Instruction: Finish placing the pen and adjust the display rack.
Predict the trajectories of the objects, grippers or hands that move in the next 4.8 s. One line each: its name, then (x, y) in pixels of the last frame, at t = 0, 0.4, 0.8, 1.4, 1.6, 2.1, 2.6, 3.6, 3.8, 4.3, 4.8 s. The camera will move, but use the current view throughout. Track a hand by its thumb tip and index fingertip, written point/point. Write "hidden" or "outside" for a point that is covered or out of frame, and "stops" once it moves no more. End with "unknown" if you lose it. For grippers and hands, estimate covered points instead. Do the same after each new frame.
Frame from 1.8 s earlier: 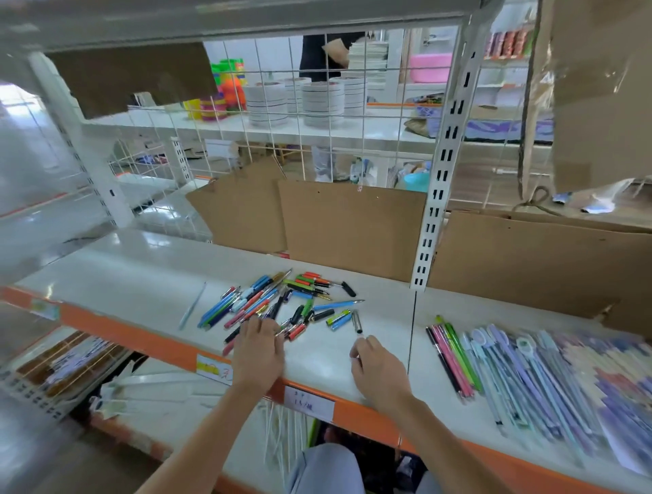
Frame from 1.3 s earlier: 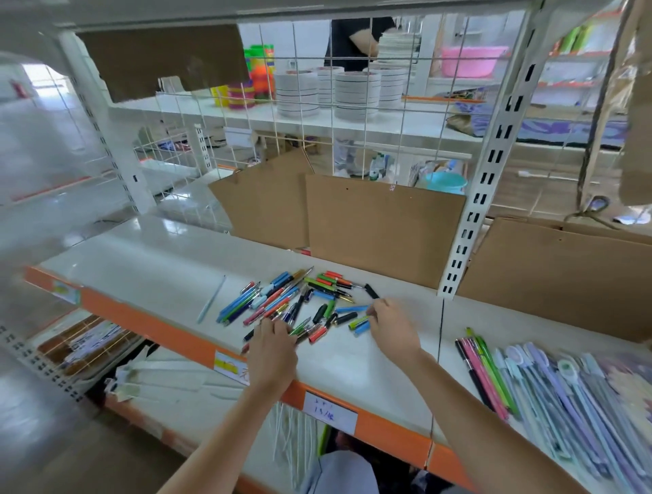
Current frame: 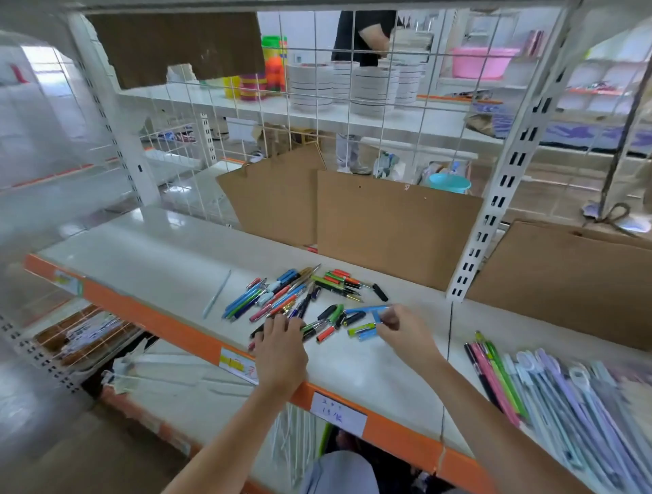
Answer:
blue pen: (367, 309) (367, 309) (377, 307) (407, 365) (406, 365) (411, 363) (398, 356) (465, 378) (478, 383) stops
blue pen cap: (378, 317) (410, 359) (408, 358) (443, 368) (447, 364) (431, 358) (415, 348) hidden hidden hidden hidden
green pen cap: (336, 314) (336, 314) (336, 314) (336, 314) (336, 314) (336, 314) (336, 314) (336, 314) (336, 314) (336, 314) (364, 330)
left hand: (295, 329)/(300, 315) (348, 306)/(350, 302) (366, 302)/(363, 296) (400, 361)/(395, 367) (397, 361)/(392, 369) (401, 364)/(393, 370) (388, 357)/(381, 373) (335, 348)/(337, 347) (300, 324)/(291, 316) (298, 325)/(294, 320) (302, 323)/(298, 317)
right hand: (379, 322)/(378, 320) (409, 356)/(405, 347) (408, 354)/(405, 347) (446, 368)/(444, 363) (450, 363)/(450, 358) (425, 355)/(419, 361) (403, 348)/(400, 359) (452, 363)/(444, 346) (398, 346)/(392, 337) (357, 308)/(351, 311) (337, 309)/(335, 307)

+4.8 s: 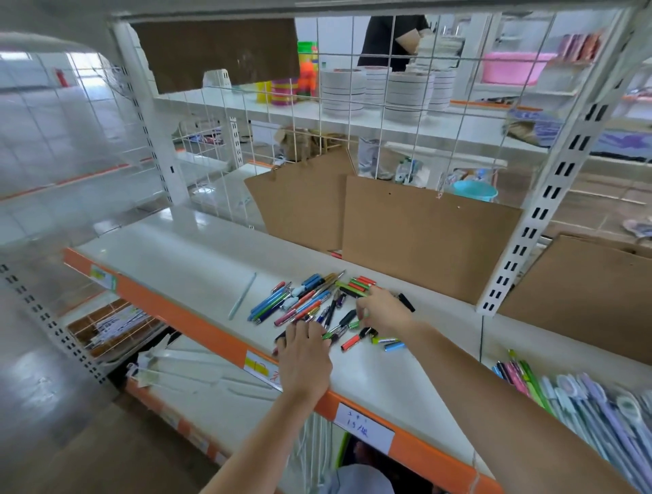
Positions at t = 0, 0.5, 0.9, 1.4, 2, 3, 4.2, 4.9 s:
green pen: (330, 334) (406, 362) (439, 392) (436, 389) (421, 371) (473, 373) stops
green pen cap: (391, 341) (428, 364) (478, 380) (460, 379) (435, 363) hidden hidden hidden
dark purple pen: (330, 313) (330, 313) (330, 313) (330, 313) (330, 313) (330, 313) (318, 310) (382, 346)
dark purple pen cap: hidden hidden hidden hidden hidden hidden (342, 300) (438, 355)
left hand: (327, 330)/(323, 324) (392, 353)/(390, 347) (421, 381)/(412, 380) (422, 386)/(414, 385) (408, 370)/(406, 382) (310, 327)/(306, 324) (315, 319)/(314, 330) (367, 341)/(369, 341)
right hand: (362, 318)/(360, 315) (427, 369)/(416, 363) (468, 377)/(464, 381) (441, 377)/(439, 384) (418, 359)/(421, 375) (391, 366)/(384, 363) (345, 299)/(338, 293) (434, 359)/(427, 347)

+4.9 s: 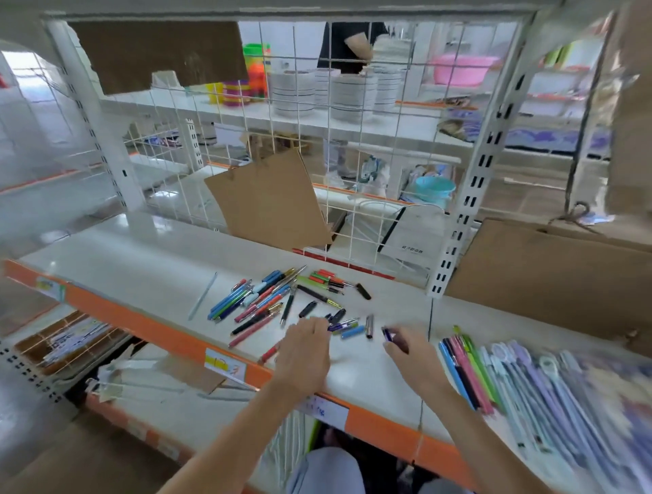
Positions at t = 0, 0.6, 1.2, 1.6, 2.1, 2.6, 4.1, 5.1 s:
dark purple pen: (330, 331) (382, 355) (375, 349) (377, 358) (363, 344) (363, 344) (452, 386) (452, 386)
dark purple pen cap: (389, 335) (410, 351) (407, 354) (401, 361) (378, 338) (383, 334) hidden hidden
black pen with silver trim: (287, 309) (287, 309) (287, 309) (287, 309) (287, 309) (287, 309) (287, 309) (312, 307)
left hand: (323, 328)/(327, 328) (367, 350)/(363, 351) (361, 345)/(359, 353) (366, 353)/(364, 354) (353, 342)/(349, 351) (355, 346)/(353, 351) (317, 334)/(318, 333) (306, 315)/(304, 313)
right hand: (385, 339)/(380, 329) (418, 348)/(413, 345) (398, 353)/(393, 353) (395, 360)/(383, 353) (372, 333)/(371, 339) (371, 330)/(369, 340) (350, 349)/(345, 340) (344, 344)/(343, 348)

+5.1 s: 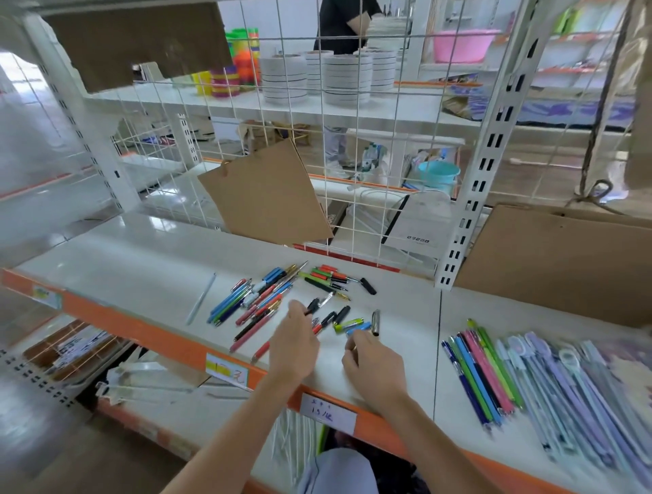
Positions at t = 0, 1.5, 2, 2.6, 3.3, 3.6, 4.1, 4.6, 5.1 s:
black pen with silver trim: (314, 307) (313, 314) (287, 304) (306, 311) (310, 308) (312, 307) (376, 313) (454, 343) (493, 383)
black pen cap: (342, 315) (342, 315) (342, 315) (342, 315) (340, 303) (343, 300) (382, 303) (426, 322) hidden
left hand: (308, 314)/(306, 312) (307, 323)/(312, 325) (288, 324)/(283, 308) (302, 321)/(306, 318) (313, 318)/(314, 321) (316, 319)/(316, 321) (366, 316)/(372, 332) (402, 332)/(398, 348) (336, 328)/(337, 324)
right hand: (350, 343)/(349, 347) (379, 289)/(372, 286) (358, 294)/(353, 293) (333, 310)/(325, 301) (341, 299)/(332, 299) (346, 297)/(336, 298) (384, 292)/(379, 303) (409, 324)/(415, 336) (448, 347)/(442, 332)

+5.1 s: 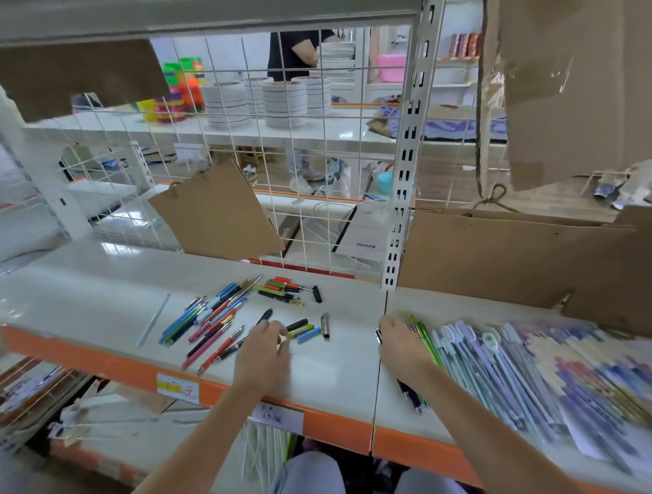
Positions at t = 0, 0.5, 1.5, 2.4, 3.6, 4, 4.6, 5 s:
black pen with silver trim: (392, 362) (354, 353) (354, 353) hidden hidden hidden hidden hidden
light blue pen: (228, 309) (228, 309) (240, 303) (323, 356) (372, 352) (373, 348) (376, 342) hidden
light blue pen cap: (309, 335) (309, 335) (303, 340) (359, 343) (367, 322) hidden hidden hidden
left hand: (286, 335)/(288, 331) (266, 336)/(266, 339) (231, 315)/(224, 305) (309, 354)/(309, 357) (314, 359)/(311, 361) (301, 356)/(301, 351) (261, 331)/(259, 328) (256, 329)/(256, 323)
right hand: (390, 342)/(385, 328) (317, 327)/(314, 324) (316, 349)/(304, 330) (358, 340)/(355, 337) (362, 337)/(368, 332) (382, 353)/(377, 339) (311, 319)/(309, 319) (286, 289)/(293, 287)

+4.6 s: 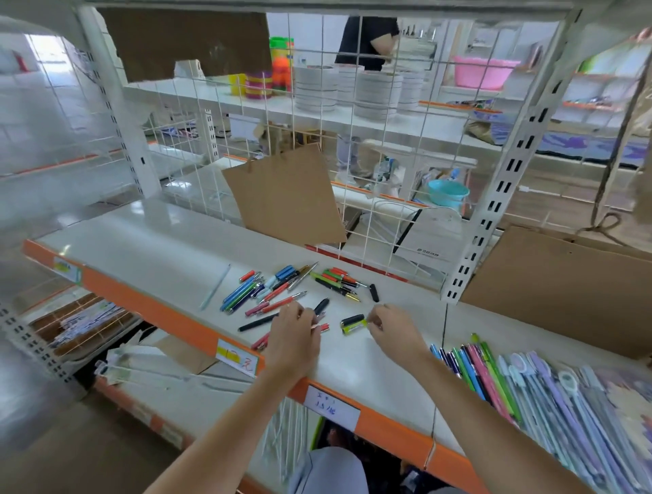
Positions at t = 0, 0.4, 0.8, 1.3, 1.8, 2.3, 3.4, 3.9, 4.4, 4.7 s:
lime green pen: (328, 279) (328, 279) (333, 287) (333, 319) (379, 345) (386, 365) (406, 348) (448, 394) stops
lime green pen cap: (354, 327) (354, 327) (354, 327) (361, 330) (411, 358) (418, 363) (422, 315) hidden hidden hidden
left hand: (320, 319)/(316, 315) (316, 316)/(315, 311) (317, 320)/(315, 317) (327, 319)/(323, 320) (376, 344)/(373, 346) (384, 366)/(381, 369) (381, 354)/(372, 360) (338, 347)/(336, 342) (278, 323)/(278, 320) (284, 330)/(278, 328)
right hand: (372, 317)/(368, 317) (345, 281)/(350, 281) (344, 285)/(346, 283) (360, 326)/(358, 320) (411, 361)/(404, 359) (413, 361)/(407, 360) (409, 315)/(407, 333) (440, 369)/(431, 360) (348, 348)/(346, 344) (325, 325)/(321, 316)

